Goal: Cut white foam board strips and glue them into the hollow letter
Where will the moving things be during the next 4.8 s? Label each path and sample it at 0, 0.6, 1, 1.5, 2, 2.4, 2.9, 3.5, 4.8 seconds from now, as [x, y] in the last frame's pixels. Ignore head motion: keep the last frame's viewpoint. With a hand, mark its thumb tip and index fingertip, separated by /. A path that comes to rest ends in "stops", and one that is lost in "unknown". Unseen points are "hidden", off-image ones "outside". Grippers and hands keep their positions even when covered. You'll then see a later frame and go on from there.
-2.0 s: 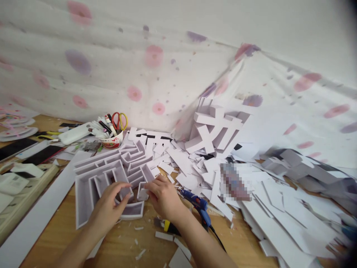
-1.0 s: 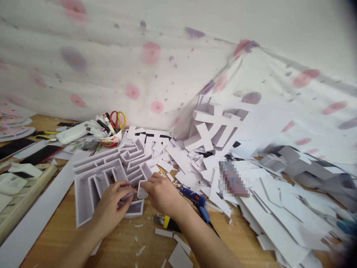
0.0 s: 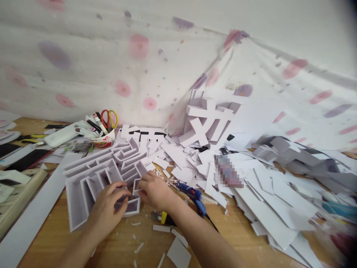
small white foam board piece: [137, 188] [137, 189] [141, 190] [132, 207] [135, 210] [134, 215] [134, 221] [134, 220] [137, 220]
yellow and black utility knife: [167, 219] [167, 219] [167, 219] [176, 219] [158, 220] [154, 223] [157, 211] [161, 204] [159, 214]
left hand: [126, 197]/[131, 195] [125, 198]/[130, 197] [135, 192]/[136, 188] [134, 194]/[139, 197] [137, 198]/[138, 210] [137, 203]/[137, 213] [140, 204]/[139, 216] [134, 206]/[135, 214] [142, 205]/[137, 227]
right hand: [139, 192]/[139, 192] [141, 188]/[141, 189] [145, 194]/[153, 193] [169, 223]/[169, 212] [151, 227]/[150, 217] [150, 225]/[149, 216] [155, 213]/[153, 207] [157, 205]/[157, 206] [156, 219]/[153, 213]

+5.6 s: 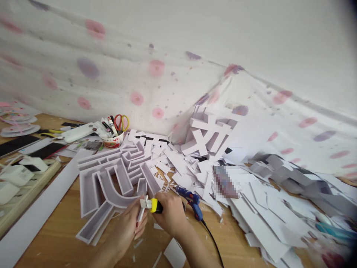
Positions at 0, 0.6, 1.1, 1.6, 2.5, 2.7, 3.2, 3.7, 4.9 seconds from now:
small white foam board piece: [142, 211] [145, 203] [145, 195] [156, 200] [147, 203] [147, 203] [147, 204] [147, 208] [133, 197]
yellow and black utility knife: [160, 206] [167, 197] [173, 215] [176, 193] [162, 220] [162, 221] [163, 216] [164, 208] [175, 209]
left hand: [146, 197]/[142, 217] [144, 194]/[144, 200] [143, 190]/[142, 190] [151, 193]/[155, 199] [151, 191]/[147, 205] [149, 192]/[149, 204] [151, 192]/[151, 199] [150, 196]/[152, 204] [134, 188]/[134, 187]
right hand: [156, 210]/[154, 206] [160, 198]/[160, 201] [172, 218]/[170, 210] [162, 200]/[164, 196] [157, 222]/[153, 217] [156, 223]/[152, 218] [157, 218]/[155, 213] [162, 211]/[157, 207] [173, 211]/[174, 204]

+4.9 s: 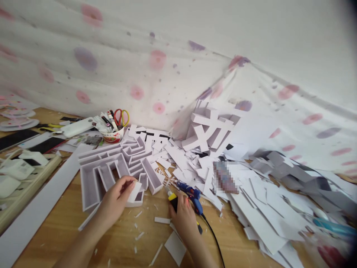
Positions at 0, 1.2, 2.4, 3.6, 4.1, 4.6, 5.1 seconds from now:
small white foam board piece: [134, 192] [142, 181] [142, 180] [145, 173] [142, 176] stops
yellow and black utility knife: [175, 203] [185, 201] stops
blue hot glue gun: [191, 193] [191, 193] [191, 193] [190, 192] [190, 186] [174, 184] [172, 185]
left hand: [134, 183]/[135, 182] [134, 176]/[136, 173] [133, 180]/[137, 175] [145, 174]/[141, 171] [146, 177]/[144, 174] [145, 178]/[148, 175] [144, 178]/[147, 175]
right hand: [173, 205]/[174, 199] [147, 182]/[145, 187] [144, 185]/[142, 187] [192, 207]/[197, 217] [189, 191]/[188, 190] [172, 190]/[168, 188] [169, 191]/[164, 186]

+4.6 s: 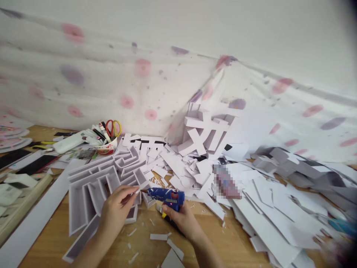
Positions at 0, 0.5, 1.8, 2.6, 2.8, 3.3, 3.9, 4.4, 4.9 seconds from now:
small white foam board piece: [134, 192] [133, 194] [140, 188] [141, 192] [142, 193] [142, 189] [142, 187] stops
blue hot glue gun: [168, 197] [166, 198] [178, 192] [177, 194] [177, 194] [181, 194] [178, 194] stops
right hand: [163, 205]/[161, 202] [160, 207]/[157, 200] [173, 201]/[175, 205] [172, 203]/[175, 208] [172, 201]/[174, 207] [174, 201]/[173, 203] [171, 202]/[172, 204] [170, 203]/[171, 203] [170, 203]/[170, 204]

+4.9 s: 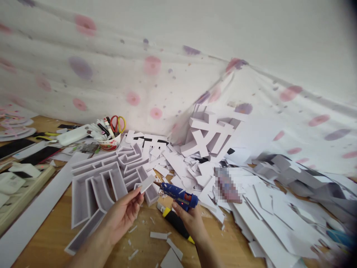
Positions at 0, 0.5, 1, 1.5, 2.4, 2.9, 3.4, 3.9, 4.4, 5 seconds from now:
small white foam board piece: [147, 184] [147, 183] [147, 183] [148, 182] [128, 173] [128, 175] [131, 180] [133, 184] [141, 188] [141, 187]
blue hot glue gun: [180, 195] [179, 196] [175, 198] [173, 200] [193, 206] [186, 203] [189, 208] stops
left hand: [137, 192]/[139, 189] [139, 191]/[140, 188] [139, 191]/[140, 188] [139, 190]/[141, 188] [123, 180]/[120, 177] [124, 182]/[121, 179] [126, 180]/[126, 177] [132, 187]/[135, 180] [134, 192]/[144, 185] [137, 184]/[138, 182]
right hand: [173, 202]/[172, 203] [172, 203]/[170, 202] [169, 207]/[165, 201] [167, 209]/[163, 202] [190, 210]/[190, 210] [185, 209]/[185, 208] [188, 214]/[188, 209] [206, 222]/[219, 202] [145, 191]/[142, 169] [143, 189]/[142, 186]

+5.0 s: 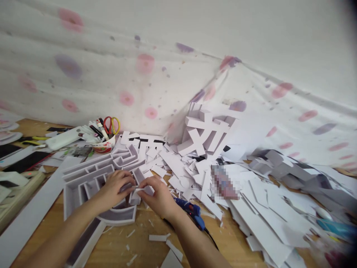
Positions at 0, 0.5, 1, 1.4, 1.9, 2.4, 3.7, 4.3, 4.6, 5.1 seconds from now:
left hand: [133, 187]/[135, 185] [131, 189]/[137, 187] [131, 189]/[136, 187] [131, 190]/[135, 187] [131, 190]/[135, 187] [131, 190]/[135, 187] [132, 189]/[136, 188] [132, 189]/[136, 188] [133, 188]/[136, 187] [133, 177]/[135, 175]
right hand: [139, 192]/[138, 190] [137, 197]/[134, 195] [136, 200]/[134, 199] [136, 198]/[136, 201] [137, 198]/[137, 203] [136, 198]/[136, 204] [134, 201]/[134, 203] [138, 202]/[137, 207] [137, 202]/[135, 204] [221, 182]/[221, 192]

